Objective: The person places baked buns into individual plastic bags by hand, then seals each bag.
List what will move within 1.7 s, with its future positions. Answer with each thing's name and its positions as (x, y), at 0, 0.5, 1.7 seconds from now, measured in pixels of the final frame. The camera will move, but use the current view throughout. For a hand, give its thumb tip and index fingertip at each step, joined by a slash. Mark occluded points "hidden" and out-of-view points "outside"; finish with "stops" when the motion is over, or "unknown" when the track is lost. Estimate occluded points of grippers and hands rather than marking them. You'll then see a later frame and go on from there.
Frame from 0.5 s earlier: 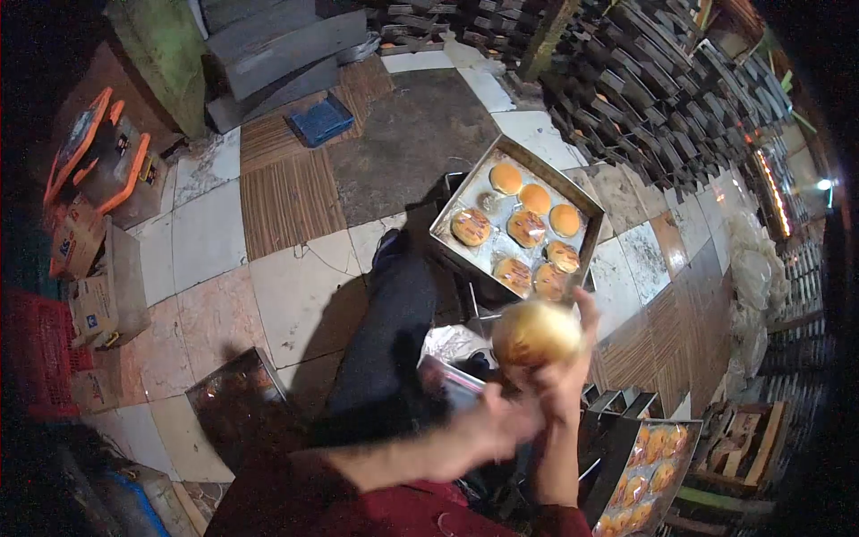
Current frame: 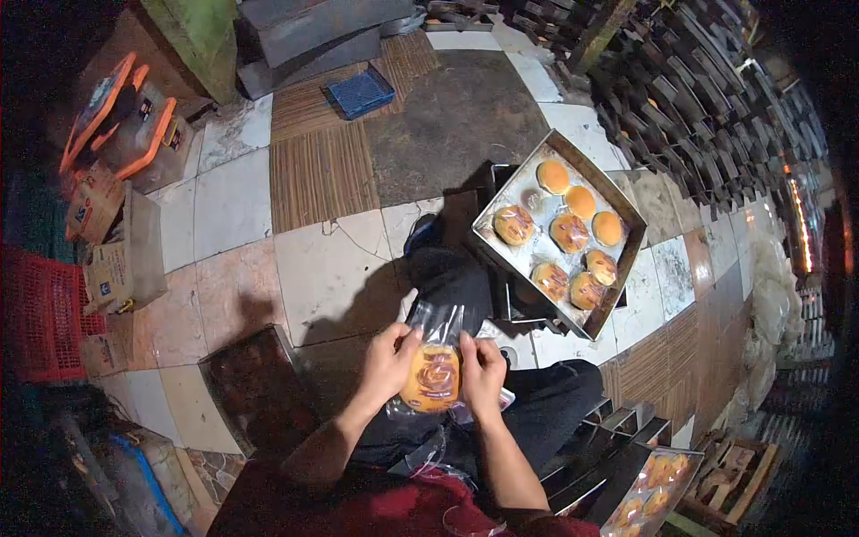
bun in clear plastic bag: (432, 375) (461, 457) (457, 405)
left hand: (416, 339)/(411, 344) (459, 420)/(456, 410) (433, 403)/(427, 401)
right hand: (472, 343)/(468, 346) (507, 403)/(512, 404) (496, 410)/(502, 409)

